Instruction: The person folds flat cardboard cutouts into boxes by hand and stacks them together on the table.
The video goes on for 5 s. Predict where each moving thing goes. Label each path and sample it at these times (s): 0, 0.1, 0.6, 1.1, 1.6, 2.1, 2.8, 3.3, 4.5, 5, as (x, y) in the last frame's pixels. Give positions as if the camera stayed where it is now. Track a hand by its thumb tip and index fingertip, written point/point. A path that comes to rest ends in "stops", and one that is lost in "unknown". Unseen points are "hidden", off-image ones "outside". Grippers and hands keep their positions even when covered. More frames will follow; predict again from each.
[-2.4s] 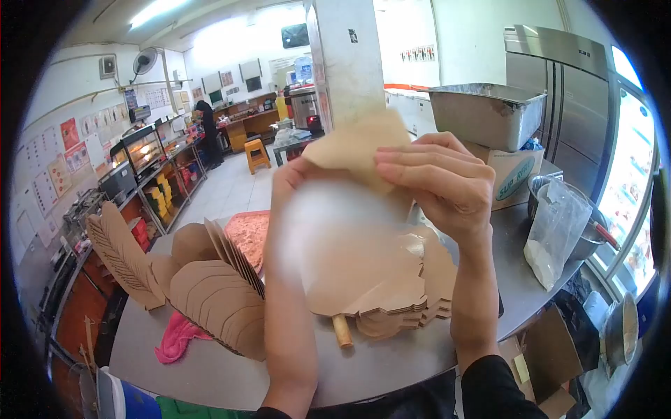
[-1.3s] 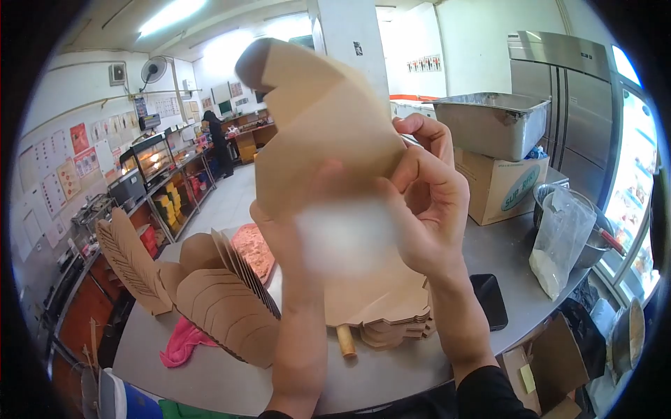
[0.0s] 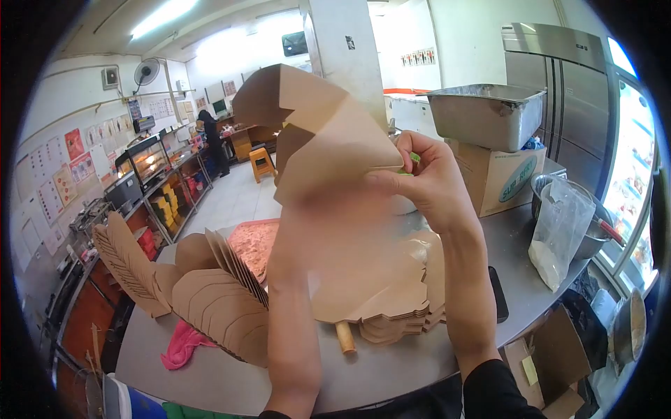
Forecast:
brown cardboard box cutout: (320, 141) (318, 145) (351, 175) (359, 172) (358, 177) (377, 204) (376, 215) (375, 179) (412, 150) (368, 145)
left hand: (334, 200)/(322, 168) (360, 198)/(349, 162) (362, 233)/(356, 188) (367, 178)/(351, 146) (363, 202)/(356, 159) (383, 201)/(376, 172) (369, 176)/(388, 165) (382, 178)/(369, 178) (386, 218)/(348, 142) (348, 266)/(216, 186)
right hand: (368, 178)/(404, 170) (373, 177)/(404, 174) (379, 178)/(378, 125) (385, 193)/(378, 157) (387, 187)/(385, 162) (420, 159)/(406, 148) (427, 198)/(408, 191) (399, 218)/(395, 131) (438, 233)/(438, 168) (409, 172)/(451, 109)

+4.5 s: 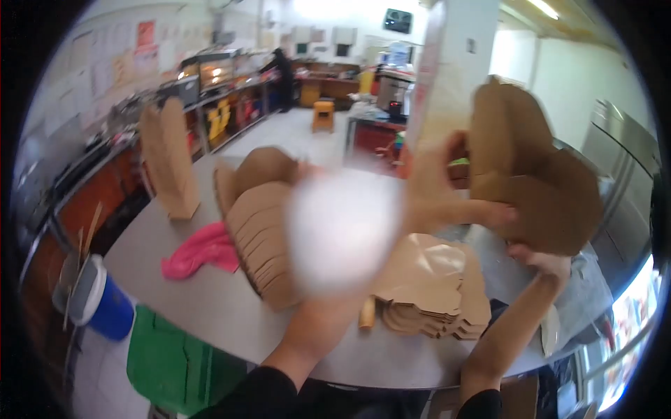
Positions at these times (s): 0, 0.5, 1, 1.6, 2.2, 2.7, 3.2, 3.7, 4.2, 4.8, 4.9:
brown cardboard box cutout: (529, 173) (531, 154) (264, 70) (220, 173) (256, 196) (250, 206) hidden hidden hidden hidden hidden
stack of nested cardboard boxes: (262, 225) (262, 225) (273, 247) (251, 246) (256, 248) (267, 254) (273, 214) stops
left hand: (508, 219)/(483, 137) (488, 246)/(429, 108) (224, 249)/(230, 167) (273, 241)/(178, 203) (282, 268)/(196, 186) (300, 268)/(237, 185) (249, 225)/(215, 161) (393, 313)/(403, 282) (410, 308)/(416, 289) (409, 301)/(413, 290) (409, 299)/(413, 288)
right hand: (510, 253)/(531, 198) (531, 190)/(570, 159) (279, 52)/(301, 57) (221, 226)/(263, 130) (271, 225)/(253, 219) (260, 240)/(241, 226) (414, 303)/(414, 266) (435, 299)/(438, 287) (478, 261)/(474, 265) stops

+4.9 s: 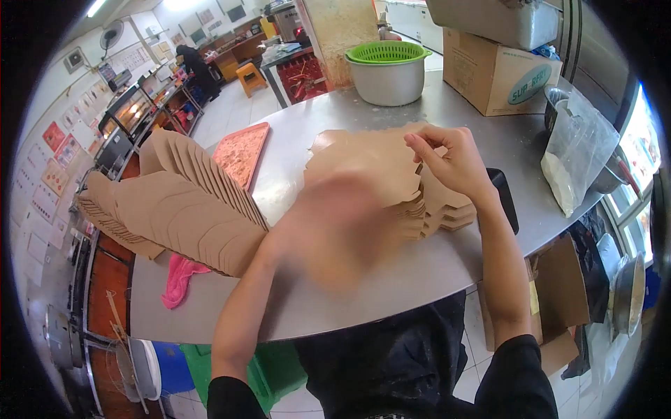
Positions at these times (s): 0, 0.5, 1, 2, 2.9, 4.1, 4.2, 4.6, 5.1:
brown cardboard box cutout: (362, 174) (323, 81) (268, 17) (277, 100) (207, 30) (274, 91) (272, 93) (279, 81) (280, 63)
left hand: (355, 214)/(359, 199) (251, 100)/(265, 105) (244, 73)/(227, 42) (241, 73)/(266, 59) (192, 100)/(178, 64) (271, 186)/(229, 110) (267, 180)/(217, 112) (135, 188)/(249, 50) (288, 115)/(277, 40)
right hand: (409, 139)/(413, 143) (355, 126)/(345, 85) (275, 61)/outside (306, 83)/(292, 67) (263, 64)/(292, 63) (342, 61)/outside (322, 58)/outside (331, 60)/outside (324, 68)/(291, 15)

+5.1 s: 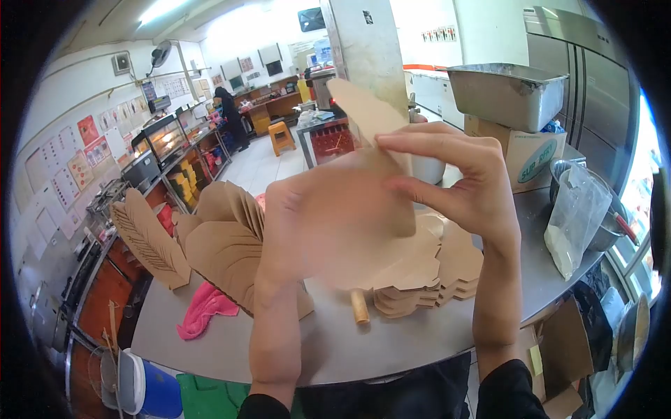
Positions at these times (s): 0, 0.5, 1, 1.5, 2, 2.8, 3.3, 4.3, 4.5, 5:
brown cardboard box cutout: (367, 173) (361, 171) (350, 195) (361, 215) (346, 211) (369, 174) (349, 139) (400, 165) (386, 170) (326, 114)
left hand: (374, 214)/(368, 156) (331, 181)/(299, 156) (342, 197)/(332, 159) (342, 209)/(344, 169) (332, 193)/(334, 156) (359, 237)/(380, 211) (392, 228)/(375, 153) (354, 137)/(319, 127) (342, 144)/(366, 132) (350, 125)/(336, 101)
right hand: (396, 184)/(384, 145) (396, 185)/(402, 169) (396, 154)/(391, 138) (420, 170)/(382, 167) (413, 193)/(378, 171) (396, 159)/(396, 116) (369, 181)/(367, 125) (420, 156)/(420, 146) (416, 143)/(412, 134) (378, 145)/(399, 154)

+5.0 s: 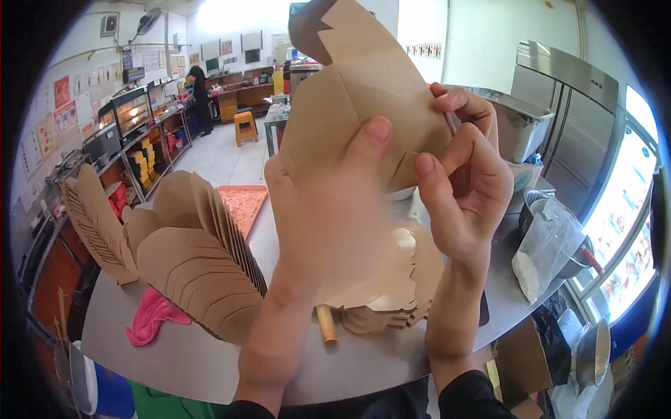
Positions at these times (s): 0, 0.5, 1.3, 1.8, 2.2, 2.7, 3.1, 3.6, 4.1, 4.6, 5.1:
brown cardboard box cutout: (356, 110) (350, 107) (382, 189) (381, 216) (385, 220) (376, 214) (374, 212) (346, 150) (441, 141) (471, 87) (140, 193)
stack of nested cardboard boxes: (199, 260) (199, 260) (199, 260) (199, 260) (199, 260) (199, 260) (199, 260) (199, 260) (199, 260) (199, 260) (190, 291)
left hand: (393, 133)/(369, 97) (381, 155)/(380, 110) (373, 242)/(386, 188) (374, 186)/(380, 158) (371, 184)/(380, 162) (365, 170)/(375, 154) (359, 165)/(368, 140) (422, 192)/(395, 148) (419, 250)/(360, 108) (202, 328)/(46, 197) (201, 311)/(131, 256)
right hand: (411, 163)/(435, 179) (398, 178)/(412, 159) (433, 201)/(431, 161) (442, 190)/(428, 187) (444, 197)/(436, 192) (438, 179)/(423, 179) (442, 189)/(424, 184) (376, 193)/(409, 101) (423, 270)/(447, 165) (532, 176)/(537, 130) (110, 208)/(177, 147)

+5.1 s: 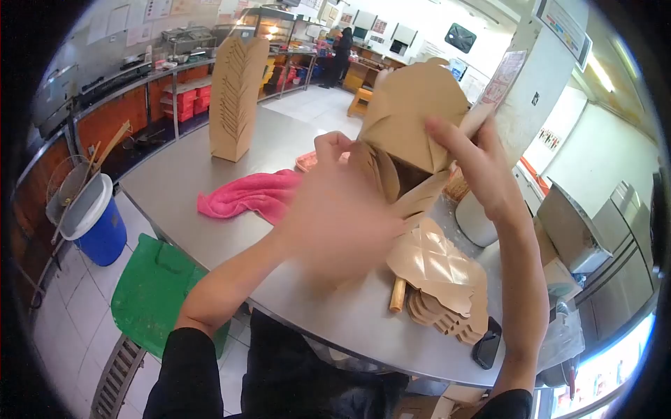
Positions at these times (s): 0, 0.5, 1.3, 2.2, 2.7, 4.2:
brown cardboard box cutout: (417, 120) (418, 139) (415, 139) hidden hidden hidden
stack of nested cardboard boxes: (372, 204) (382, 196) (389, 196) (385, 195) (381, 201) (381, 201)
left hand: (396, 223)/(349, 146) (402, 234)/(351, 145) (411, 233)/(360, 130) (396, 229)/(377, 158) (457, 317)/(476, 295) (444, 294)/(442, 294)
right hand: (436, 120)/(454, 119) (472, 85)/(458, 92) (417, 178)/(414, 171) (493, 164)/(488, 151) (469, 299)/(466, 295) (448, 303)/(455, 305)

